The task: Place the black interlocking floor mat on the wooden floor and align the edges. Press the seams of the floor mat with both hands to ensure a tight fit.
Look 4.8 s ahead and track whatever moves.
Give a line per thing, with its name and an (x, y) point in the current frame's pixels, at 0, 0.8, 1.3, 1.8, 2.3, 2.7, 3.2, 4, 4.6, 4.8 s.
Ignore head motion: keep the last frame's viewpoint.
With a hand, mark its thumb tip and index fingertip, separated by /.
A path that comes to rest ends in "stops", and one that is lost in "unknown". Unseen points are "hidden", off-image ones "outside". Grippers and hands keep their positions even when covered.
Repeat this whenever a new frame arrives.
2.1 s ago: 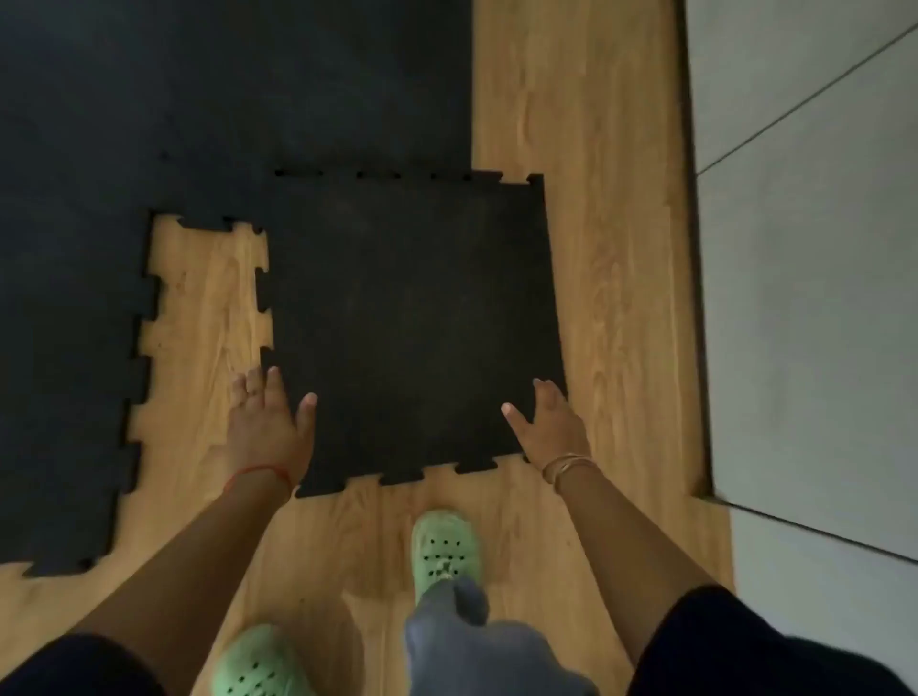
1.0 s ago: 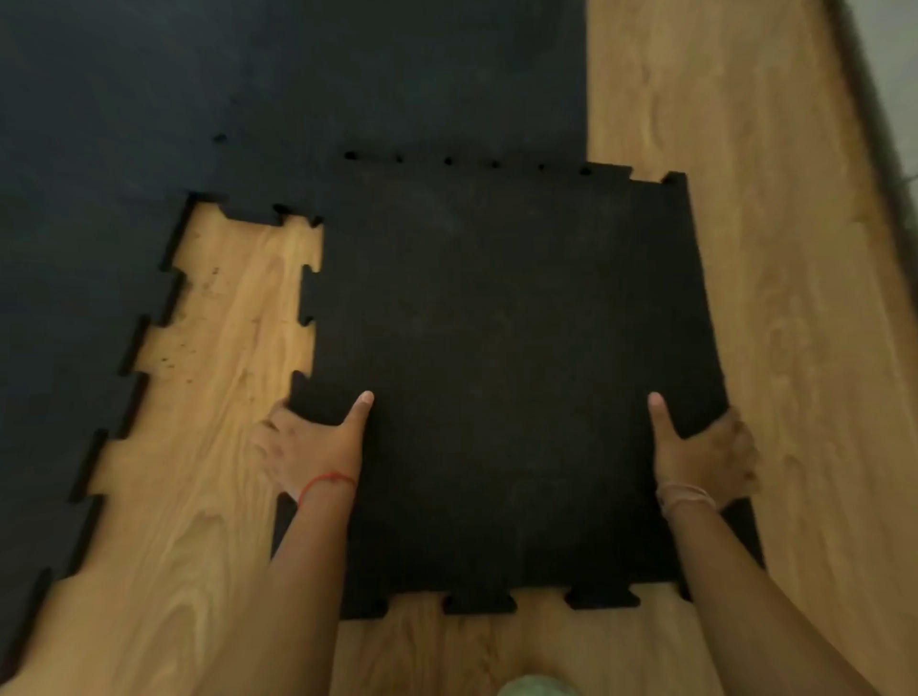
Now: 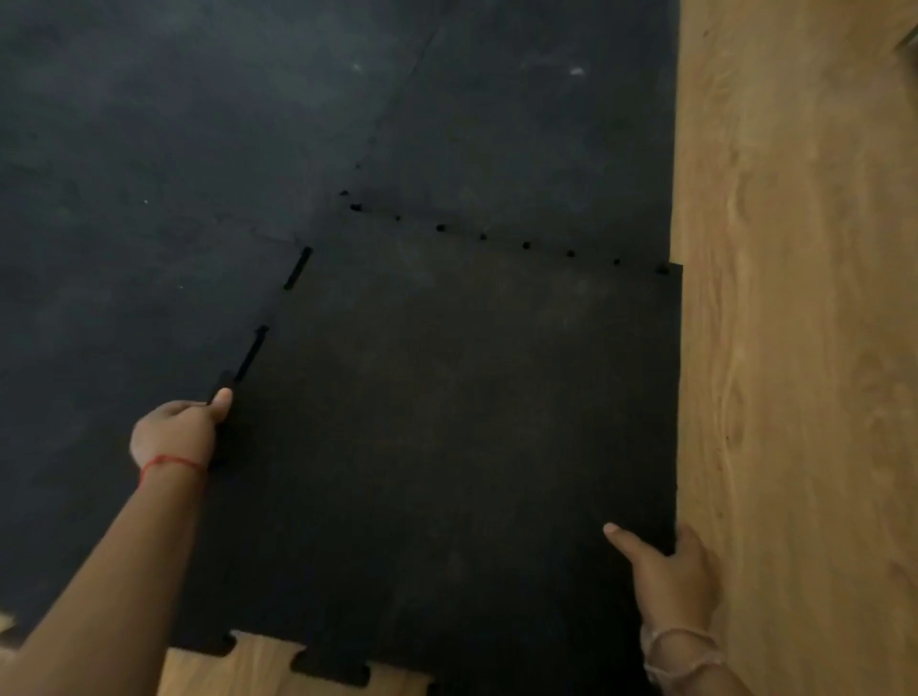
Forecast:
black interlocking floor mat tile: (462, 428) (461, 438) (433, 443) (417, 427) (436, 431) (451, 439) (444, 443) (394, 440) stops
left hand: (223, 392)/(213, 411) (246, 395)/(203, 405) (218, 382)/(202, 404) (285, 344)/(235, 343) (301, 364)/(242, 352) (287, 333)/(253, 339) (256, 363)/(232, 352) (169, 579)/(123, 590) (157, 580)/(119, 591) (156, 577)/(121, 587)
right hand: (604, 526)/(680, 515) (599, 539)/(650, 524) (571, 554)/(632, 536) (582, 424)/(661, 401) (590, 458)/(678, 428) (580, 453)/(668, 422) (584, 449)/(652, 423) (216, 464)/(196, 413) stops

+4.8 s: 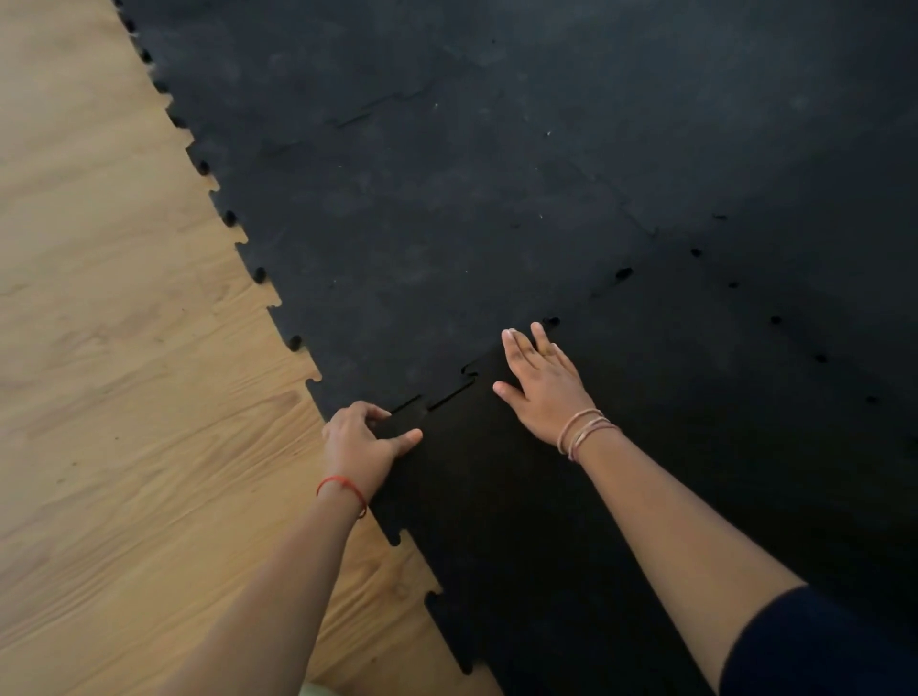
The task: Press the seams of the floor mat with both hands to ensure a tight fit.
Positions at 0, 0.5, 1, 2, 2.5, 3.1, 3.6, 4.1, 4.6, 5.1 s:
black interlocking floor mat tile: (696, 481) (694, 474) (697, 464) (659, 486) stops
left hand: (417, 426)/(388, 412) (440, 481)/(420, 438) (430, 471)/(412, 412) (493, 432)/(462, 377) (545, 385)/(526, 332) (595, 355)/(587, 303) (599, 356)/(586, 301) (601, 359)/(588, 304) (604, 358)/(592, 303) (609, 358)/(596, 304)
right hand: (495, 379)/(504, 326) (479, 411)/(506, 357) (468, 431)/(490, 350) (497, 432)/(495, 360) (554, 421)/(577, 308) (621, 372)/(645, 265) (641, 306)/(709, 242) (625, 332)/(674, 256) (614, 346)/(635, 264) (633, 310)/(713, 273)

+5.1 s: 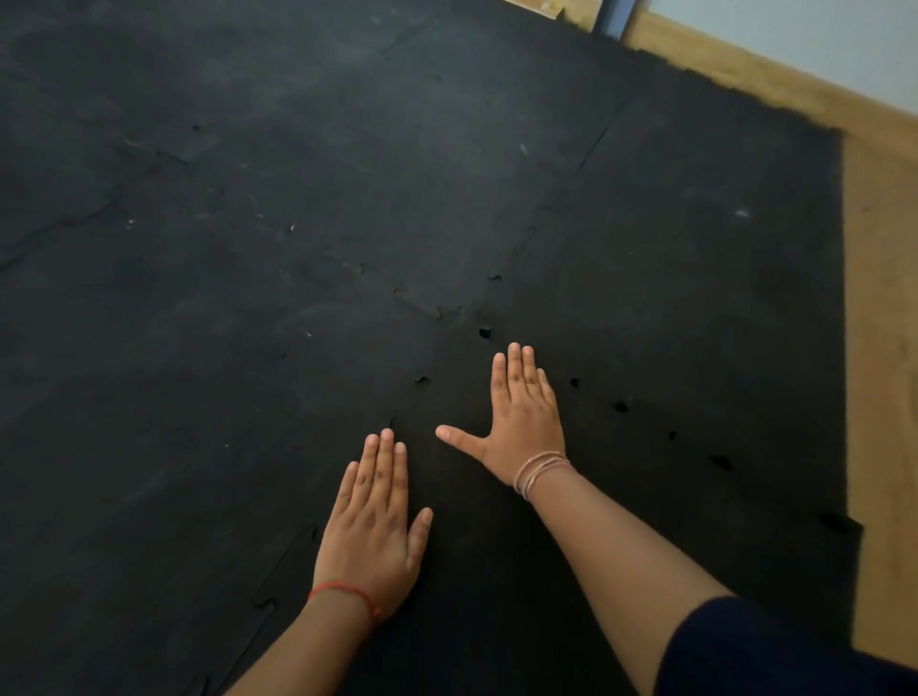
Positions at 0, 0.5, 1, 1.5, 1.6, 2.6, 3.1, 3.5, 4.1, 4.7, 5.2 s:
left hand: (428, 507)/(396, 436) (486, 375)/(471, 330) (480, 391)/(469, 340) (479, 401)/(471, 347) (483, 394)/(473, 342) (533, 429)/(522, 373) (541, 432)/(523, 374) (576, 442)/(566, 385) (653, 486)/(647, 428) (676, 495)/(670, 433) (690, 507)/(681, 441)
right hand: (439, 425)/(503, 349) (492, 437)/(551, 352) (494, 442)/(552, 352) (500, 446)/(546, 359) (500, 444)/(547, 357) (512, 475)/(580, 401) (549, 481)/(601, 402) (571, 504)/(628, 409) (641, 529)/(724, 459) (684, 534)/(737, 471) (719, 552)/(768, 490)

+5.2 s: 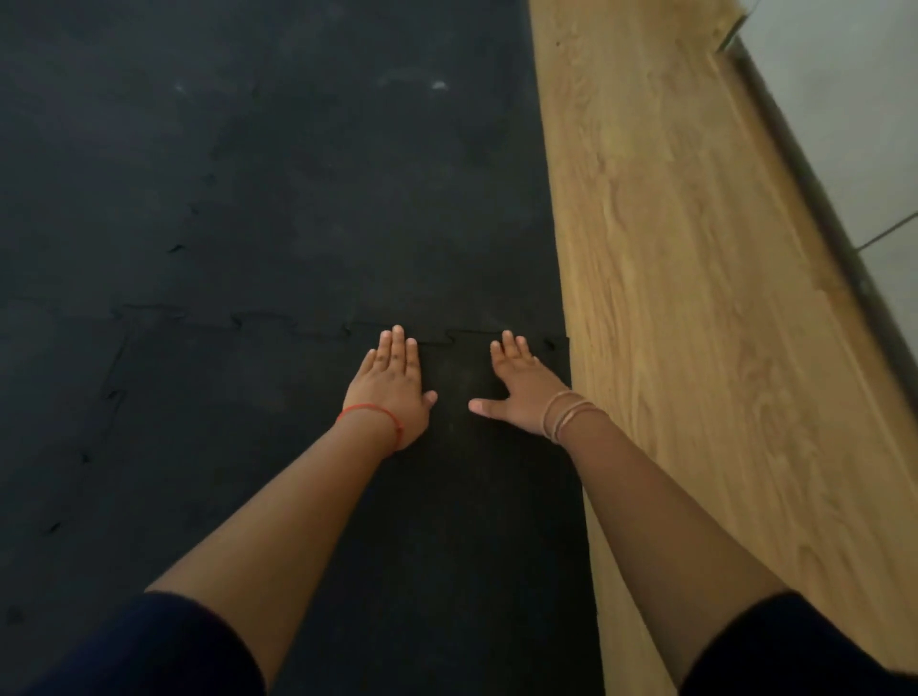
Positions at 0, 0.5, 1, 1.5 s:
left hand: (431, 381)/(409, 327) (472, 394)/(457, 335) (418, 386)/(391, 328) (332, 355)/(319, 316)
right hand: (467, 407)/(499, 334) (493, 416)/(555, 341) (442, 437)/(496, 341) (361, 454)/(409, 340)

